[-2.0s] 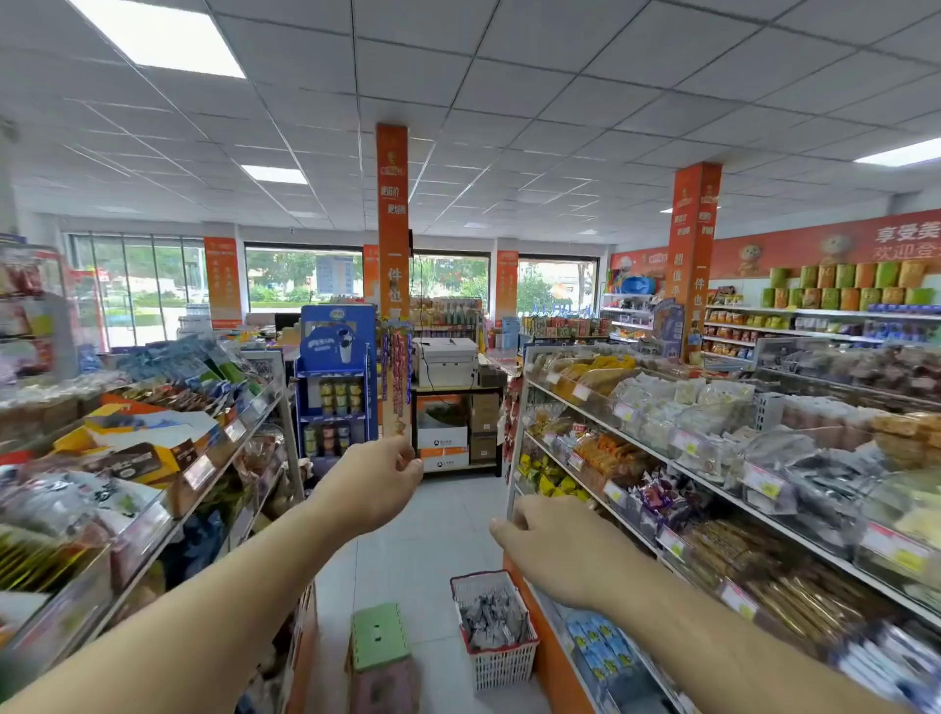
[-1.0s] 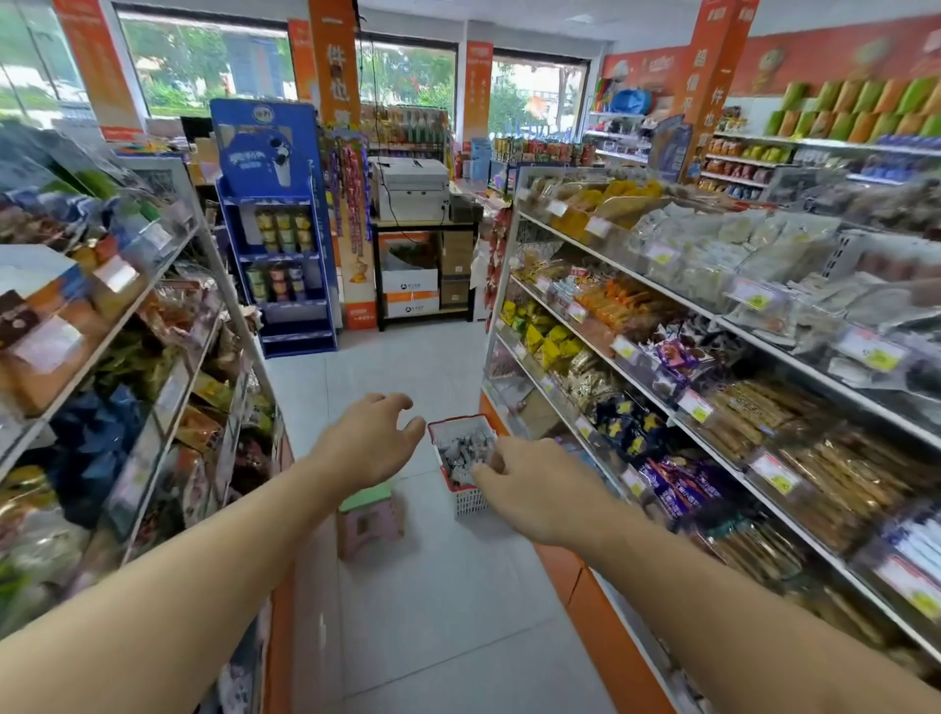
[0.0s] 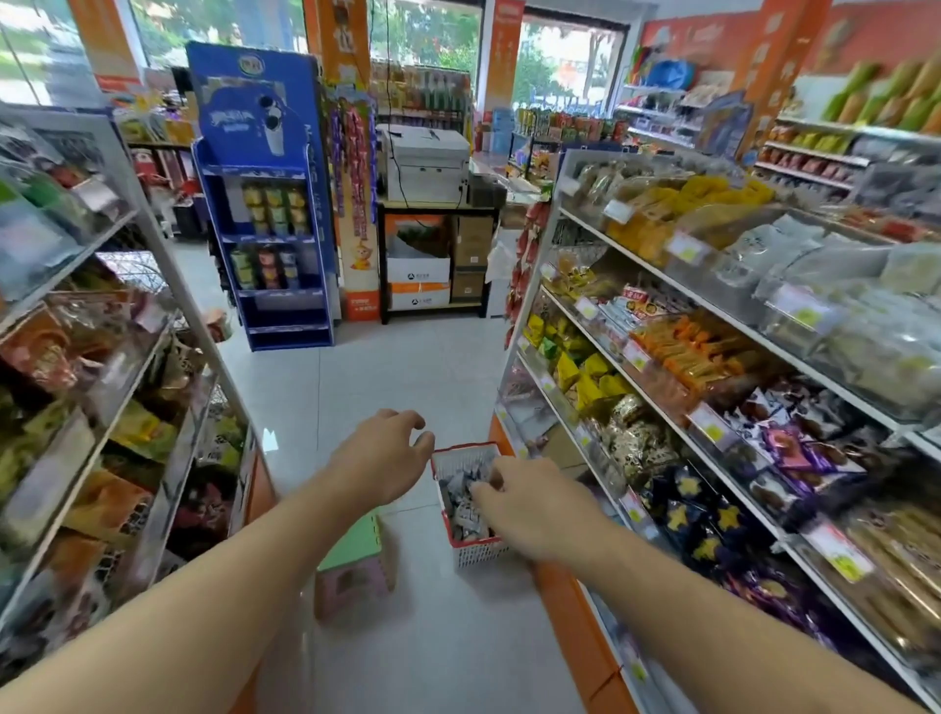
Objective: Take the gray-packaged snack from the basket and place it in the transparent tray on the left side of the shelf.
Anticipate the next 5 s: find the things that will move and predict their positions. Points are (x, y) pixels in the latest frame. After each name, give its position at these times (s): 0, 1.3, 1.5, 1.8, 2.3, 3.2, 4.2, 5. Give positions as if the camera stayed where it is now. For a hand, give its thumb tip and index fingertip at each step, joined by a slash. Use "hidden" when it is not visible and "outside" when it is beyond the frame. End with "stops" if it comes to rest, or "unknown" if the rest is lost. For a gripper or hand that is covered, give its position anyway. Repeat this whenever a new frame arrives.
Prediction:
left hand: (429, 428)/(421, 418) (467, 305)/(462, 312) (481, 297)/(478, 306) (501, 294)/(498, 303) (517, 284)/(513, 295) (514, 362)/(510, 368) (487, 459)/(484, 462) (488, 473)/(498, 473)
right hand: (476, 480)/(498, 508) (491, 311)/(502, 325) (506, 305)/(513, 312) (522, 301)/(530, 304) (532, 292)/(538, 294) (519, 380)/(519, 379) (481, 471)/(481, 474) (497, 496)/(513, 492)

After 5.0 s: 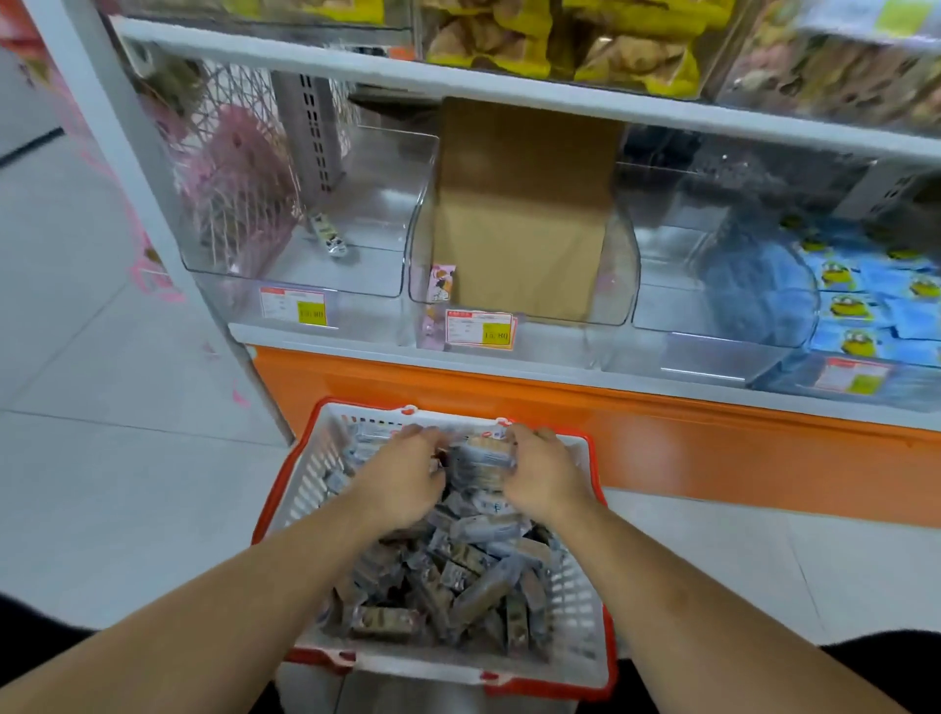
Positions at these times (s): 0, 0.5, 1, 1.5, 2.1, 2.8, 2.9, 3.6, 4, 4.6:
gray-wrapped snack bar: (328, 234) (328, 234) (328, 234) (328, 234) (328, 234) (303, 230) (299, 230) (278, 226) stops
gray-wrapped snack bar: (479, 446) (487, 433) (442, 340) (353, 213) (285, 252) (285, 244) (291, 238) (323, 230) (301, 224) (301, 225)
left hand: (440, 469)/(447, 439) (464, 439)/(472, 422) (427, 379)/(422, 397) (311, 262)/(325, 218) (208, 279)/(249, 246) (221, 294)/(241, 242) (207, 287)/(242, 238) (193, 283)/(242, 239) (204, 285)/(242, 242) (244, 306)/(275, 268)
right hand: (507, 478)/(506, 432) (506, 436)/(505, 423) (480, 294)/(478, 318) (350, 219)/(361, 201) (282, 249)/(297, 257) (275, 258)/(280, 218) (276, 248)/(282, 213) (332, 249)/(317, 209) (296, 254)/(299, 215) (300, 259)/(277, 209)

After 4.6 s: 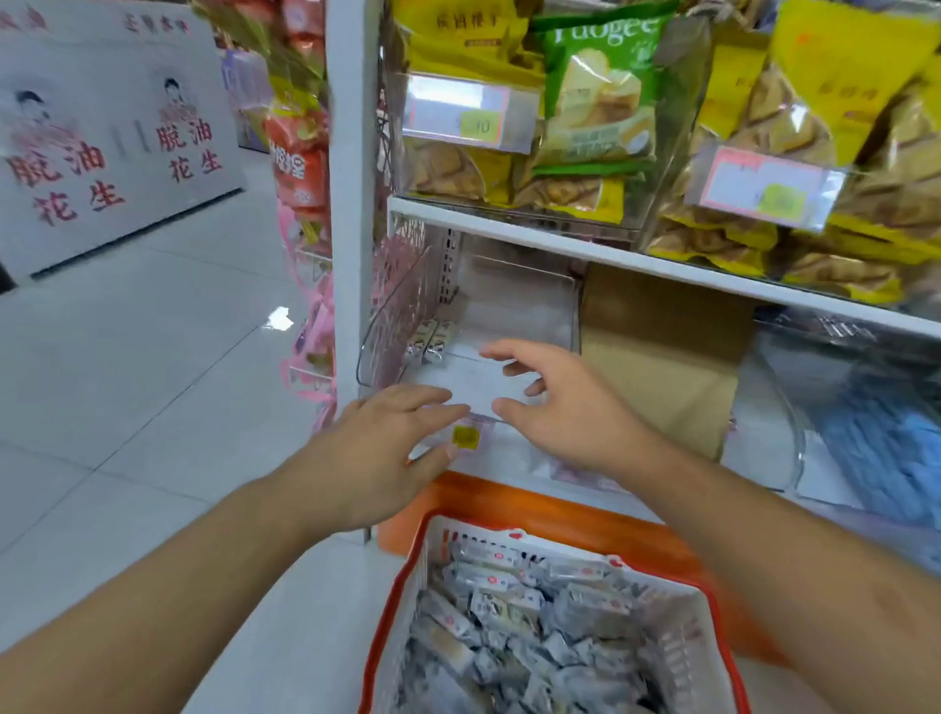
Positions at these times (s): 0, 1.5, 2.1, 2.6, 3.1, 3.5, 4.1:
gray-wrapped snack bar: hidden (551, 546) (542, 462) (461, 349) stops
left hand: (463, 446)/(472, 403) (585, 539)/(585, 542) (562, 478)/(541, 461) (408, 418)/(413, 361) (417, 426)/(417, 362) (428, 427)/(434, 365) (446, 612)/(435, 535)
right hand: (496, 398)/(479, 351) (593, 559)/(571, 520) (543, 513)/(558, 434) (443, 366)/(467, 328) (454, 355)/(466, 313) (451, 352)/(465, 311) (583, 595)/(581, 550)

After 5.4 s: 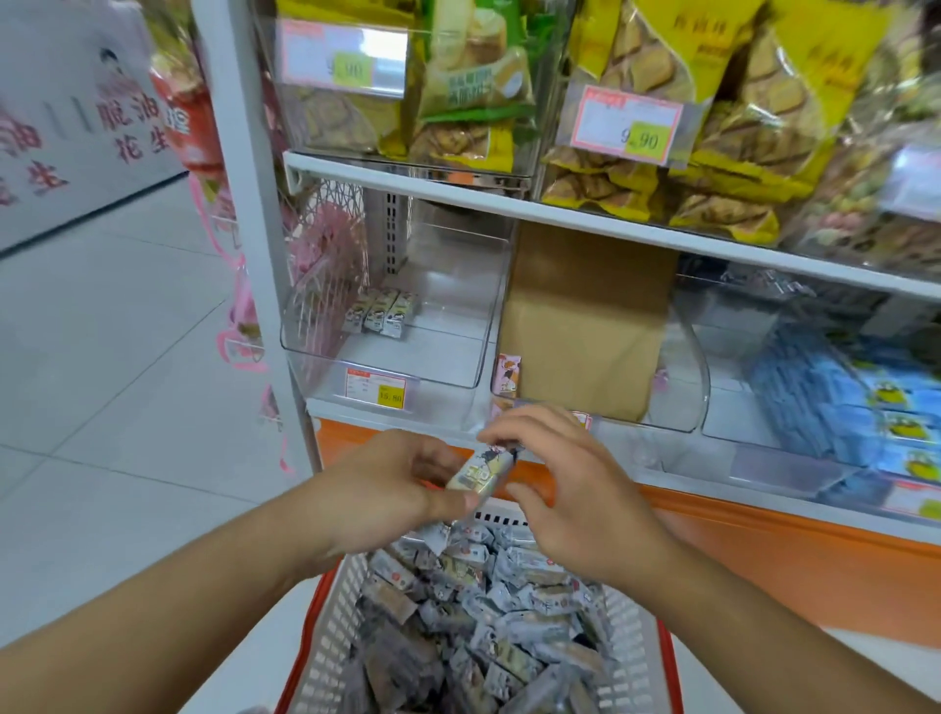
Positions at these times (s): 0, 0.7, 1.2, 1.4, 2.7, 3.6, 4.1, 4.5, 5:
gray-wrapped snack bar: (481, 474) (404, 335) (415, 318) stops
gray-wrapped snack bar: hidden hidden hidden hidden (532, 541) (483, 506) (440, 424) (475, 390) (464, 397)
left hand: (482, 496)/(481, 483) (371, 334)/(368, 314) (347, 384)/(347, 328) (343, 381)/(346, 326) (398, 591)/(373, 515) (455, 498)/(449, 500) (451, 470)/(454, 367) (473, 426)/(474, 332) (470, 450)/(463, 331)
right hand: (506, 487)/(486, 439) (391, 359)/(417, 292) (426, 328)/(430, 295) (423, 327)/(430, 299) (547, 562)/(541, 527) (475, 523)/(456, 480) (475, 470)/(444, 425) (483, 396)/(473, 376) (467, 406)/(480, 380)

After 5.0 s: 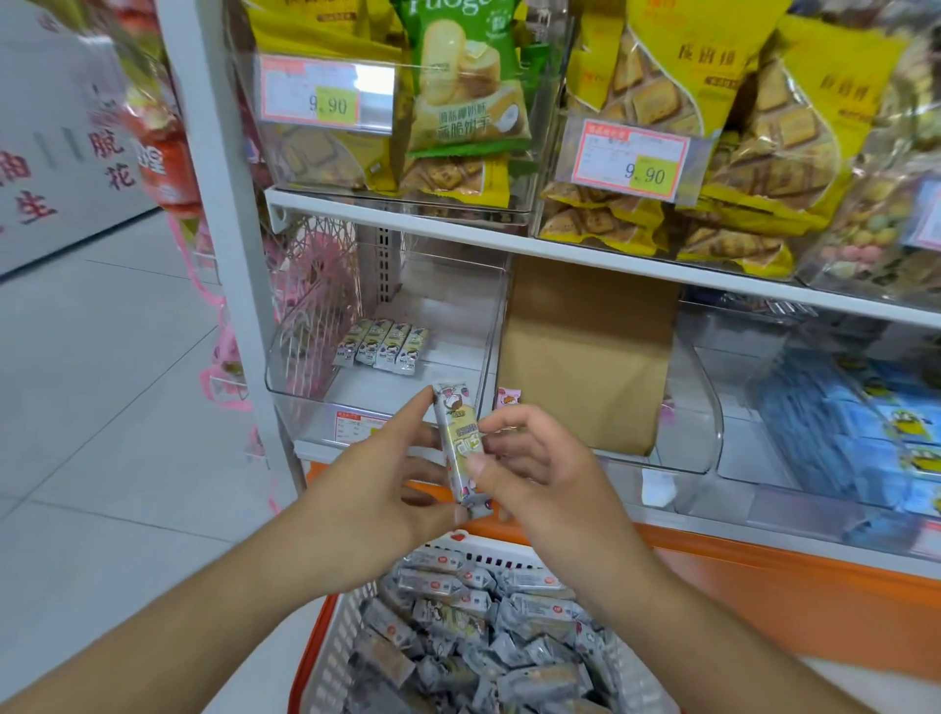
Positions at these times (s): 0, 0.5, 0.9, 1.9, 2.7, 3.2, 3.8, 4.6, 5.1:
gray-wrapped snack bar: (462, 446) (460, 468) (489, 462) (424, 372) (433, 355) stops
gray-wrapped snack bar: hidden hidden hidden hidden hidden hidden (541, 598) (495, 609) (478, 494)
left hand: (469, 510)/(460, 378) (450, 465)/(442, 439) (490, 468)/(473, 483) (423, 393)/(433, 322) (427, 354)/(435, 338) (427, 358)/(443, 336) (390, 629)/(368, 560) (413, 593)/(401, 558) (479, 532)/(485, 431)
right hand: (465, 461)/(479, 431) (488, 464)/(482, 429) (504, 439)/(504, 436) (477, 434)/(474, 358) (482, 438)/(472, 364) (499, 453)/(489, 377) (554, 615)/(539, 564) (487, 621)/(487, 585) (506, 531)/(474, 480)

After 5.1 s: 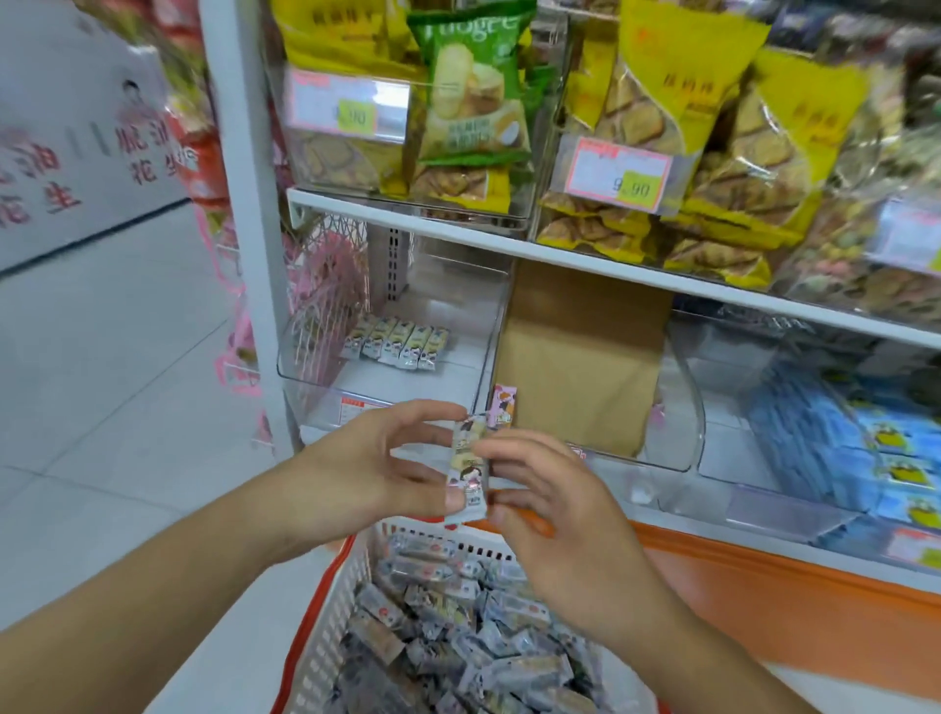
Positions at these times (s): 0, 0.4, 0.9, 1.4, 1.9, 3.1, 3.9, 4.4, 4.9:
gray-wrapped snack bar: (468, 470) (465, 441) (439, 353) (452, 353) stops
gray-wrapped snack bar: hidden hidden hidden hidden hidden (423, 600) (434, 589) (445, 488) (455, 464)
left hand: (467, 504)/(478, 416) (465, 494)/(476, 376) (434, 386)/(441, 312) (444, 370)/(455, 328) (445, 356)/(455, 344) (387, 605)/(345, 543) (389, 569)/(369, 531) (448, 530)/(437, 516) (455, 515)/(466, 396)
right hand: (493, 507)/(464, 457) (476, 456)/(480, 438) (473, 422)/(466, 359) (468, 429)/(465, 358) (472, 435)/(466, 361) (445, 597)/(434, 549) (452, 600)/(445, 563) (464, 482)/(498, 443) (466, 447)/(480, 424)

